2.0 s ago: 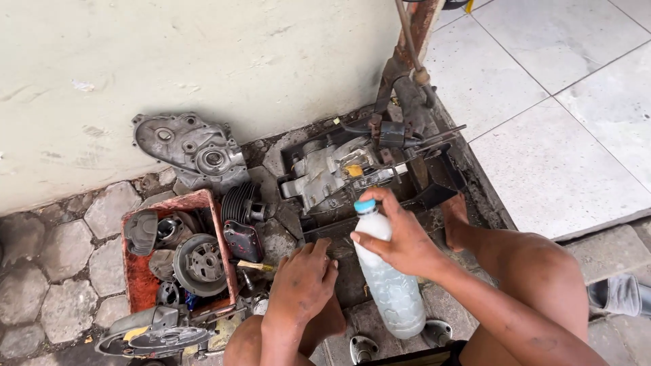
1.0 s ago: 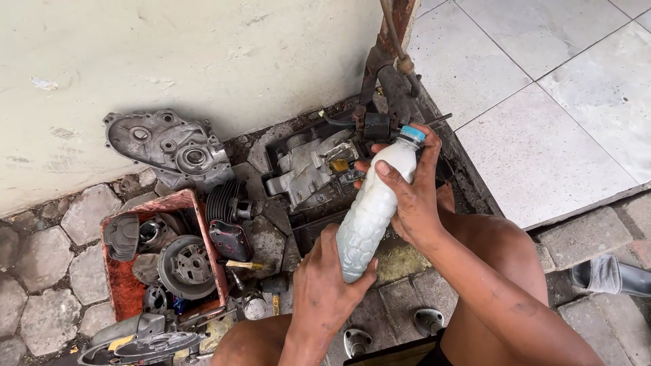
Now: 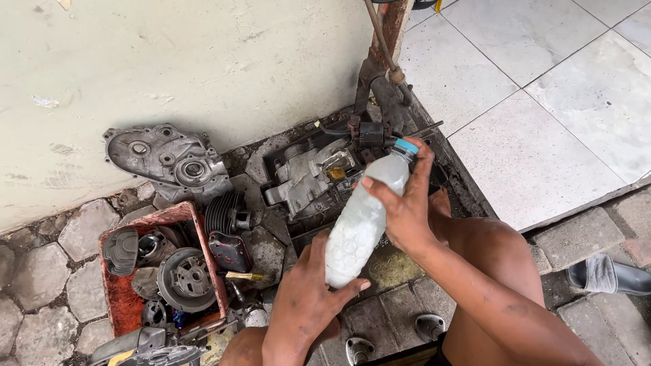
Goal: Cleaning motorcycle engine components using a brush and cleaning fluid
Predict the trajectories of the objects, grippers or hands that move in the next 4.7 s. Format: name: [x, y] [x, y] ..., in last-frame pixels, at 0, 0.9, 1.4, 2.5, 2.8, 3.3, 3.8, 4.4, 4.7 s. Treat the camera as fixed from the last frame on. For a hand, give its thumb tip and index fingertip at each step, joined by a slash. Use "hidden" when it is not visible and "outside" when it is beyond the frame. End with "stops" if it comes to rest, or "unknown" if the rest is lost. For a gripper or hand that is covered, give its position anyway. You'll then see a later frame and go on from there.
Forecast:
plastic bottle with blue cap: [368, 216] [376, 201] [381, 194] [392, 190] [382, 216] [352, 248] [287, 226] [305, 217] [304, 225]
left hand: [368, 281]/[331, 244] [316, 274]/[294, 264] [313, 269]/[291, 256] [321, 272]/[300, 253] [358, 289]/[325, 220] [374, 288]/[334, 223] [266, 240]/[205, 226] [245, 235]/[248, 235] [252, 246]/[233, 233]
right hand: [369, 181]/[404, 142] [363, 188]/[416, 148] [367, 173]/[414, 143] [381, 162]/[432, 138] [391, 158]/[394, 156] [360, 199]/[343, 217] [369, 208]/[359, 209] [379, 193]/[379, 184] [379, 183]/[378, 172]

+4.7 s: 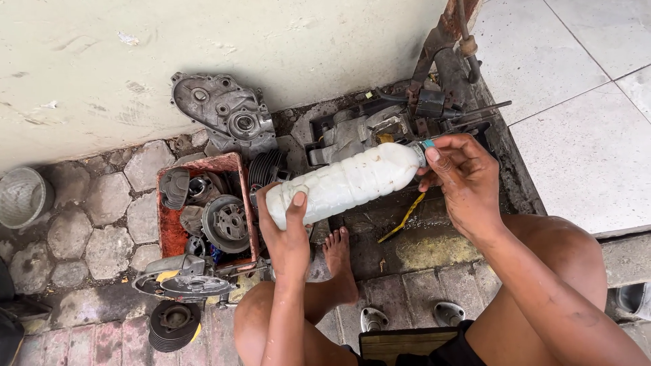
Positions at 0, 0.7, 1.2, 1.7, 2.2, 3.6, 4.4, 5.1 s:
plastic bottle with blue cap: [348, 183] [362, 205] [376, 213] [407, 236] [421, 250] [422, 264] [408, 261] [322, 217]
left hand: [297, 194]/[279, 181] [321, 212]/[301, 193] [376, 247]/[347, 214] [437, 298]/[400, 224] [411, 276]/[386, 224] [399, 264]/[378, 241] [377, 258]/[360, 238] [308, 239]/[304, 225]
right hand: [431, 152]/[432, 142] [432, 162]/[426, 183] [406, 164]/[405, 170] [390, 200]/[402, 172] [392, 220]/[402, 178] [385, 247]/[397, 197] [374, 255]/[369, 207] [307, 224]/[307, 205]

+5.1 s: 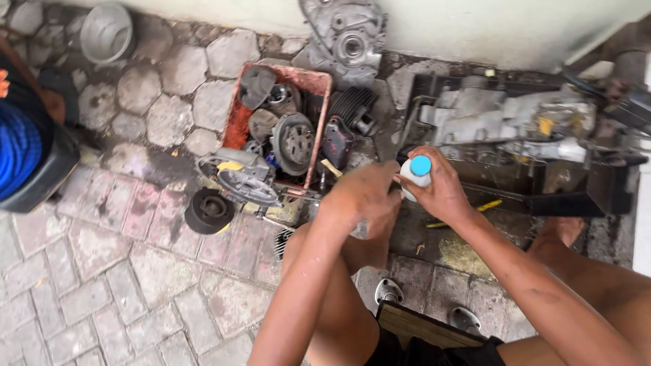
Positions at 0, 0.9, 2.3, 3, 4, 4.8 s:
plastic bottle with blue cap: [415, 177] [363, 175] [373, 202] stops
blue soap sachet: [272, 161] [272, 161] [268, 163] [249, 138] [295, 107] [299, 115]
round metal flywheel: [293, 143] [295, 137] [309, 143] [294, 129] [286, 142] [288, 144]
left hand: [400, 193]/[396, 177] [288, 150]/[276, 151] [262, 157]/[275, 161] [265, 129]/[257, 126] [287, 104]/[289, 105] [299, 117]/[288, 118]
right hand: [400, 177]/[412, 158] [343, 167]/[345, 161] [300, 154]/[293, 147] [298, 127]/[290, 116] [301, 119]/[290, 92] [304, 112]/[297, 94]

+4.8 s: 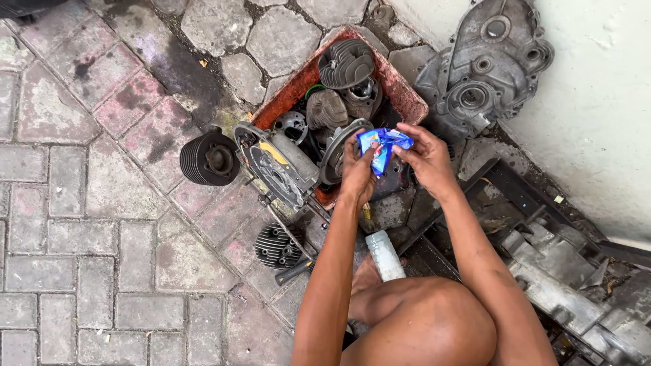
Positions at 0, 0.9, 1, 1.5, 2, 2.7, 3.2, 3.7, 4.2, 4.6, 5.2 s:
blue soap sachet: [384, 146] [383, 149] [382, 148] [380, 149] [378, 152] [374, 153] [374, 154] [376, 153] [382, 156] [336, 147] [329, 192]
left hand: [377, 142]/[363, 132] [390, 150]/[390, 162] [386, 150]/[387, 164] [378, 158]/[386, 166] [382, 157]/[379, 163] [375, 160]/[369, 169] [374, 164]/[368, 164] [381, 159]/[374, 159] [376, 164]/[372, 155] [346, 158]/[335, 153] [390, 183]/[380, 161]
right hand: [392, 150]/[398, 124] [382, 149]/[385, 134] [383, 150]/[386, 134] [384, 154]/[387, 135] [393, 161]/[384, 138] [386, 171]/[378, 145] [397, 162]/[383, 155] [402, 156]/[389, 150] [406, 163]/[396, 163] [417, 178]/[407, 176] [451, 259]/[442, 251]

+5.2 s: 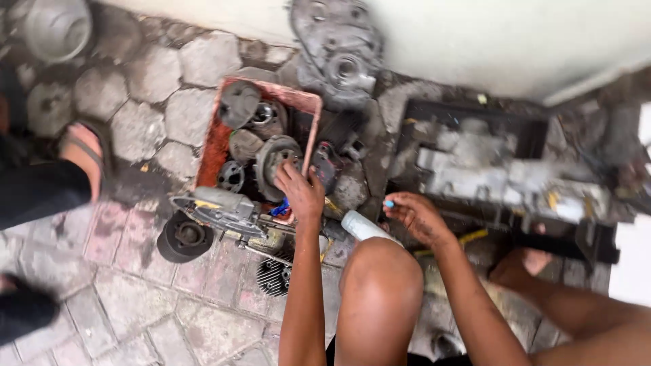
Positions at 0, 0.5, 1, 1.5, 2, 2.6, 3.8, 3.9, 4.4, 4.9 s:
yellow toothbrush: [460, 242] [460, 242] [460, 242] [460, 242] [457, 249] [474, 215] [461, 215] [463, 214] [470, 213] [470, 206]
left hand: [313, 170]/[292, 159] [365, 179]/[369, 170] [445, 187]/[437, 171] [461, 206]/[459, 188] [460, 196]/[460, 187] [454, 197]/[452, 185] [454, 190]/[457, 187] [453, 188]/[456, 186] [468, 200]/[469, 187] [464, 204]/[468, 185]
right hand: [396, 199]/[388, 197] [471, 215]/[474, 197] [469, 211]/[464, 207] [455, 236]/[451, 225] [442, 251]/[437, 237] [457, 234]/[460, 238] [451, 216]/[446, 212] [453, 224]/[448, 216] [457, 224]/[455, 229] [458, 234]/[457, 239]

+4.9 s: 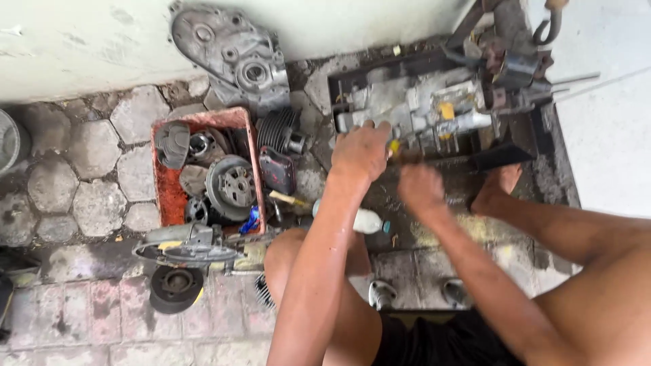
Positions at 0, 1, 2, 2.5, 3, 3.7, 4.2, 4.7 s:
yellow toothbrush: [395, 154] [389, 160] [382, 164] [381, 161] [390, 161] [375, 169] [407, 153] [394, 167]
right hand: [406, 184]/[408, 189] [390, 173]/[388, 173] [376, 176]/[371, 173] [372, 196]/[371, 182] [386, 177]/[383, 169] [370, 181]/[365, 174] [401, 184]/[406, 179] [392, 201]/[399, 192]

